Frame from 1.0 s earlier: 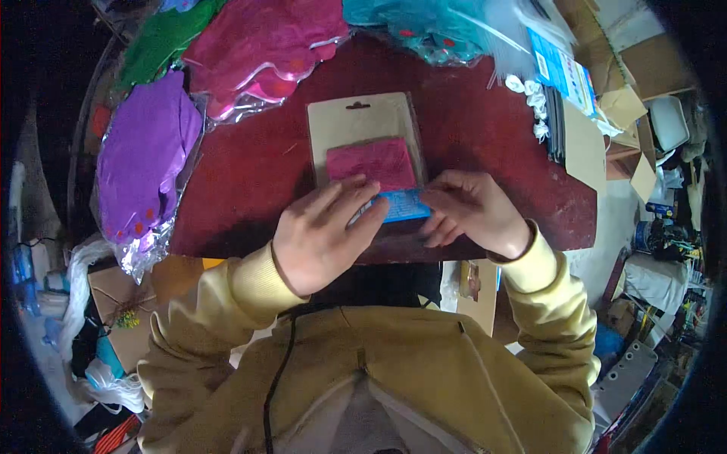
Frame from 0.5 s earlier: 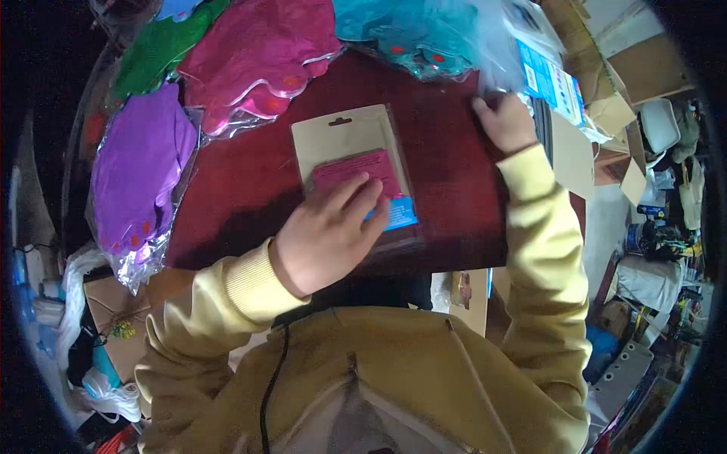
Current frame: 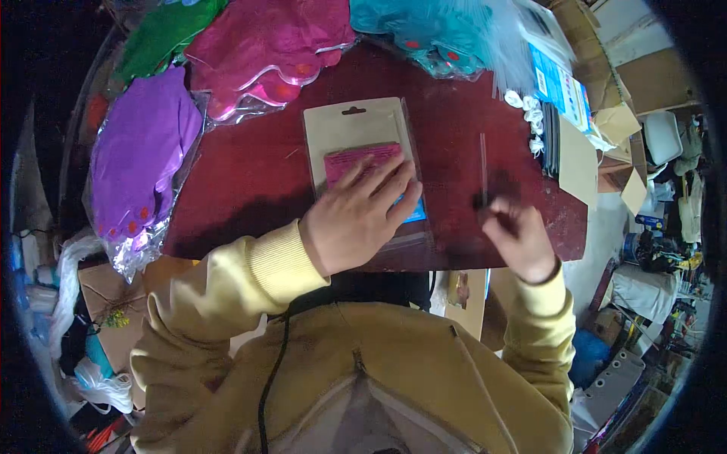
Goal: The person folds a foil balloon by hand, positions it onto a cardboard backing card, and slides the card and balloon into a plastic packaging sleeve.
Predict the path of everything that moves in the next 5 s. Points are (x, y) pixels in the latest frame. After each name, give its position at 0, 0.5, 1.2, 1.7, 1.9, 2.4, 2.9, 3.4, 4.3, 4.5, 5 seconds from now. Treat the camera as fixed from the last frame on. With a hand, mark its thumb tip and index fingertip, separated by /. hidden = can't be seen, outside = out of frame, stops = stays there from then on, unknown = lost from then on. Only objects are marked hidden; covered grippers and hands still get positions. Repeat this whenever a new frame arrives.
plastic sleeve with backing card and folded pink balloon: (363, 168) (359, 168) (357, 169) (358, 170) (366, 164) (357, 167) (356, 170) (346, 205) (348, 215) stops
left hand: (391, 218)/(413, 185) (389, 225)/(416, 196) (414, 245)/(410, 228) (409, 249)/(405, 236) (391, 259)/(383, 251) (145, 293)/(142, 295) (217, 252)/(217, 242) (193, 255)/(192, 247) (293, 301)/(294, 291) (326, 292)/(331, 286) (315, 275)/(308, 271)
right hand: (480, 225)/(482, 220) (418, 194)/(414, 209) (412, 205)/(412, 208) (412, 206)/(411, 207) (412, 205)/(412, 202) (417, 204)/(416, 196) (417, 201)/(419, 203) (414, 236)/(413, 210) (417, 282)/(409, 260) (410, 286)/(405, 271) (411, 258)/(410, 252)

